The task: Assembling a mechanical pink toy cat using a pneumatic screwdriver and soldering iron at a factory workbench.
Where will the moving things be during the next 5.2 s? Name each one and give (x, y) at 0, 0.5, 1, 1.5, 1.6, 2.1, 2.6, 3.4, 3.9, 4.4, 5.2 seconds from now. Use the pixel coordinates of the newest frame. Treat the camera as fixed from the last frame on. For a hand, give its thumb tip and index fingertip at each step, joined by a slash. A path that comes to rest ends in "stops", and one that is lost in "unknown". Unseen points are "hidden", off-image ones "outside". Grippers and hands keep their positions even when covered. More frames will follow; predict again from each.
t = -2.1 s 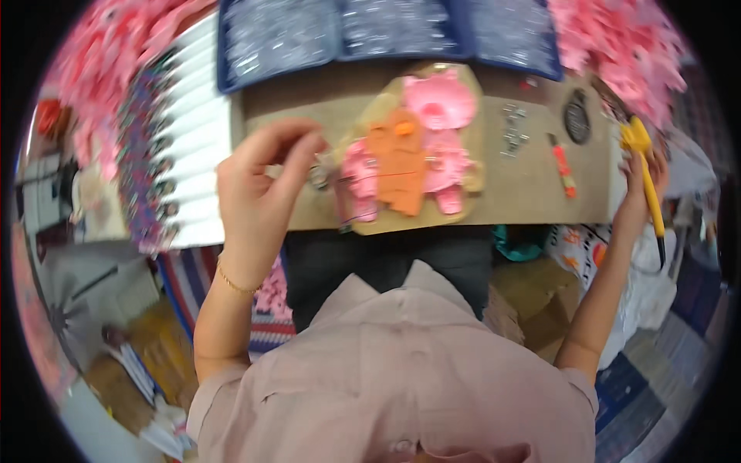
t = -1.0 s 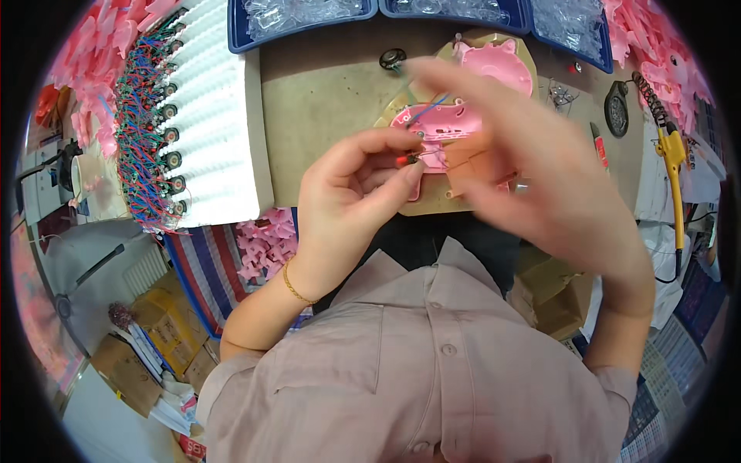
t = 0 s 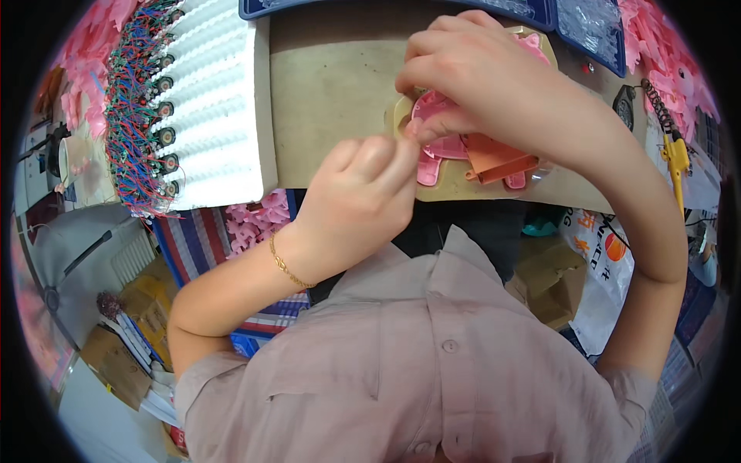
orange plastic gearbox: (498, 156) (508, 145) (475, 188) (475, 188) (475, 188) (475, 188) (475, 188) (475, 188) (475, 188) (475, 188) (476, 141)
wire harness with small round speaker: (413, 110) (482, 69) (491, 69) (473, 51) (482, 59) (492, 95) (478, 82) (471, 75) (470, 88) (473, 71) (432, 73)
left hand: (395, 180)/(417, 136) (476, 81)/(465, 69) (485, 74)/(486, 72) (486, 66)/(467, 46) (504, 78)/(491, 58) (477, 97)/(485, 73) (474, 87)/(468, 74) (479, 83)/(471, 67) (469, 87)/(463, 67) (477, 83)/(470, 69) (405, 146)/(408, 108)
right hand: (433, 118)/(419, 84) (550, 129)/(546, 113) (546, 79)/(528, 60) (518, 57)/(526, 38) (525, 94)/(532, 81) (549, 171)/(545, 158) (480, 128)/(481, 115) (488, 121)/(483, 108) (490, 122)/(488, 111) (492, 134)/(493, 115) (507, 164)/(493, 108)

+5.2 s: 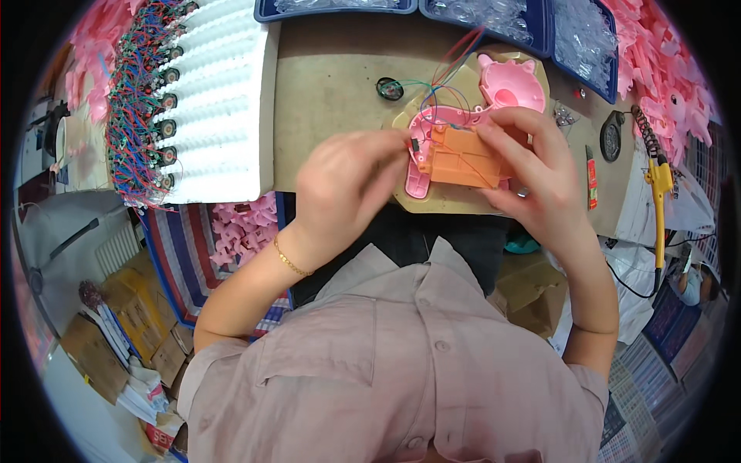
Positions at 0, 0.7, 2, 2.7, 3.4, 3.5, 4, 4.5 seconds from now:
orange plastic gearbox: (465, 156) (463, 146) (483, 145) stops
wire harness with small round speaker: (430, 90) (425, 90) (456, 70) (473, 106) (484, 124) (481, 120) (487, 108) (477, 105)
left hand: (398, 157)/(404, 122) (392, 185)/(419, 154) (443, 121)/(451, 97) (445, 116)/(449, 107) (465, 130)/(462, 118) (464, 126)/(458, 115) (460, 111)/(453, 106) (457, 101)/(452, 100)
right hand: (494, 180)/(484, 127) (490, 187)/(478, 115) (514, 125)/(495, 100) (528, 101)/(518, 77) (523, 109)/(532, 100) (523, 114)/(532, 104) (526, 115)/(528, 96) (515, 100)/(509, 83)

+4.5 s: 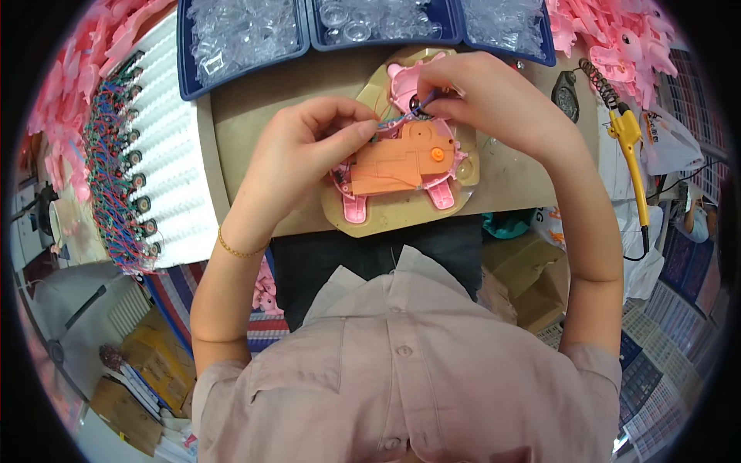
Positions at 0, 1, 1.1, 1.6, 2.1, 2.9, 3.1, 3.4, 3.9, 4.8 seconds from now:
wire harness with small round speaker: (399, 118) (413, 152) (425, 149) (417, 152) (410, 155) (400, 157) (399, 157) (400, 155) (403, 154) (396, 152)
left hand: (372, 123)/(374, 120) (385, 186)/(399, 159) (401, 185)/(418, 156) (403, 192)/(411, 167) (408, 199)/(429, 179) (434, 240)/(424, 183) (433, 240)/(422, 188) (434, 238)/(426, 183) (427, 238)/(419, 198) (409, 246)/(437, 204)
right hand: (441, 99)/(431, 84) (469, 179)/(466, 156) (467, 196)/(462, 180) (493, 180)/(492, 170) (470, 212)/(477, 202) (468, 163)/(467, 150) (469, 165)/(471, 155) (470, 164)/(469, 150) (441, 105)/(436, 85) (423, 7)/outside

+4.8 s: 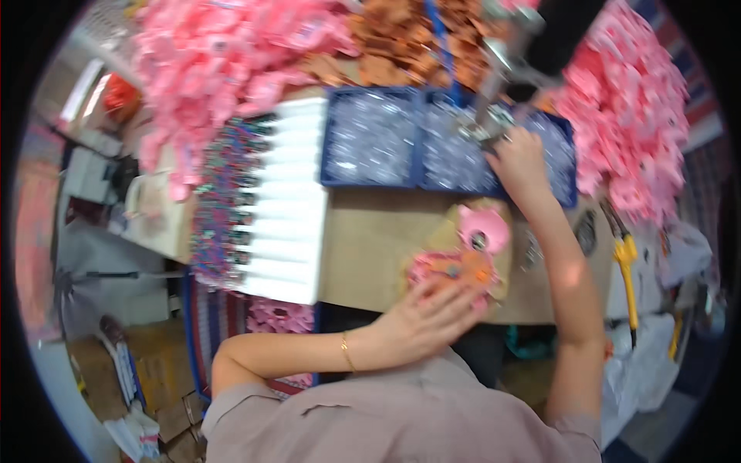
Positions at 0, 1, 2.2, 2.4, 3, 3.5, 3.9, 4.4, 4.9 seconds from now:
pink toy shell half with eye and blue lever: hidden (299, 156) (476, 223) (447, 254) (396, 234) (419, 246) (415, 248) (424, 248) (424, 252)
left hand: (448, 335)/(475, 306) (304, 198)/(285, 185) (434, 236)/(406, 166) (406, 281)/(400, 247) (387, 252)/(393, 237) (418, 280)/(410, 253) (416, 281)/(408, 257) (424, 287)/(416, 264) (425, 287)/(413, 265)
right hand: (491, 158)/(496, 148) (558, 167)/(552, 151) (552, 221)/(530, 188) (531, 236)/(513, 199) (449, 319)/(447, 306) (461, 297)/(457, 286) (449, 300)/(449, 290) (443, 285)/(443, 271) (440, 284)/(447, 279)

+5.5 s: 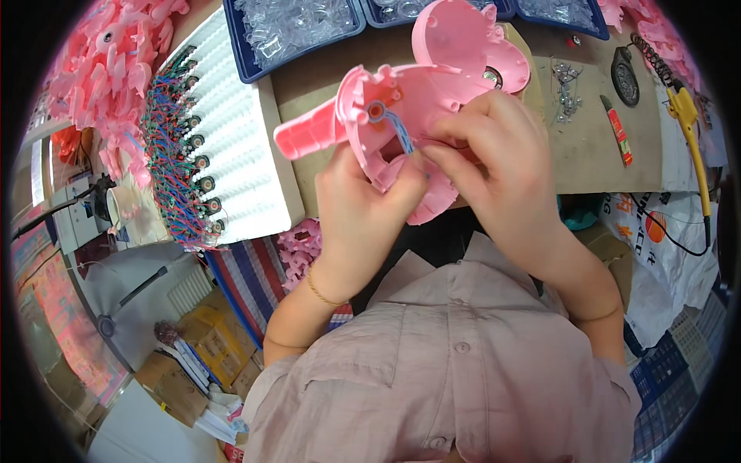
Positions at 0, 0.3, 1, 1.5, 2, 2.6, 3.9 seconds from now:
pink toy shell half with eye and blue lever: (411, 110) (462, 82) (515, 97) (490, 96) (441, 102) (441, 102) (467, 125)
left hand: (416, 160)/(395, 131) (398, 151)/(409, 98) (452, 168)/(462, 130) (439, 200)/(489, 155) (434, 189)/(479, 153) (425, 195)/(484, 155) (409, 189)/(404, 153)
right hand: (440, 152)/(446, 135) (558, 69)/(536, 30) (505, 128)/(462, 93) (510, 168)/(508, 98) (510, 160)/(513, 136) (470, 76)/(430, 60) (503, 163)/(437, 100)

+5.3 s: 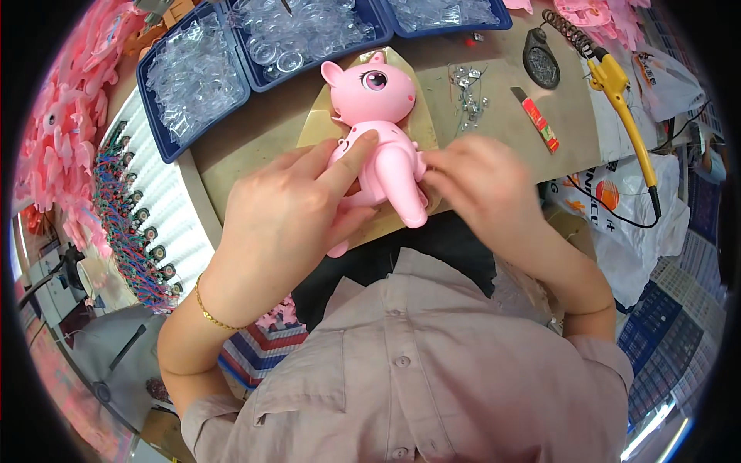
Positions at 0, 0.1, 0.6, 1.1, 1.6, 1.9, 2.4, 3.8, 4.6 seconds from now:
pink toy shell half with eye and blue lever: (373, 150) (374, 150) (380, 146) (372, 149) (375, 148) (383, 143) (383, 133) (387, 139) (387, 139)
left hand: (353, 214)/(377, 139) (356, 210)/(373, 138) (380, 206)/(371, 149) (373, 202)/(373, 140) (388, 202)/(370, 135) (388, 194)/(367, 138) (395, 192)/(384, 131) (390, 154)/(367, 98) (381, 149)/(374, 86)
right hand: (441, 173)/(434, 153) (435, 170)/(430, 152) (338, 71)/(350, 68) (417, 116)/(415, 100) (413, 103)/(410, 99) (343, 73)/(355, 64) (355, 44)/(355, 48) unknown

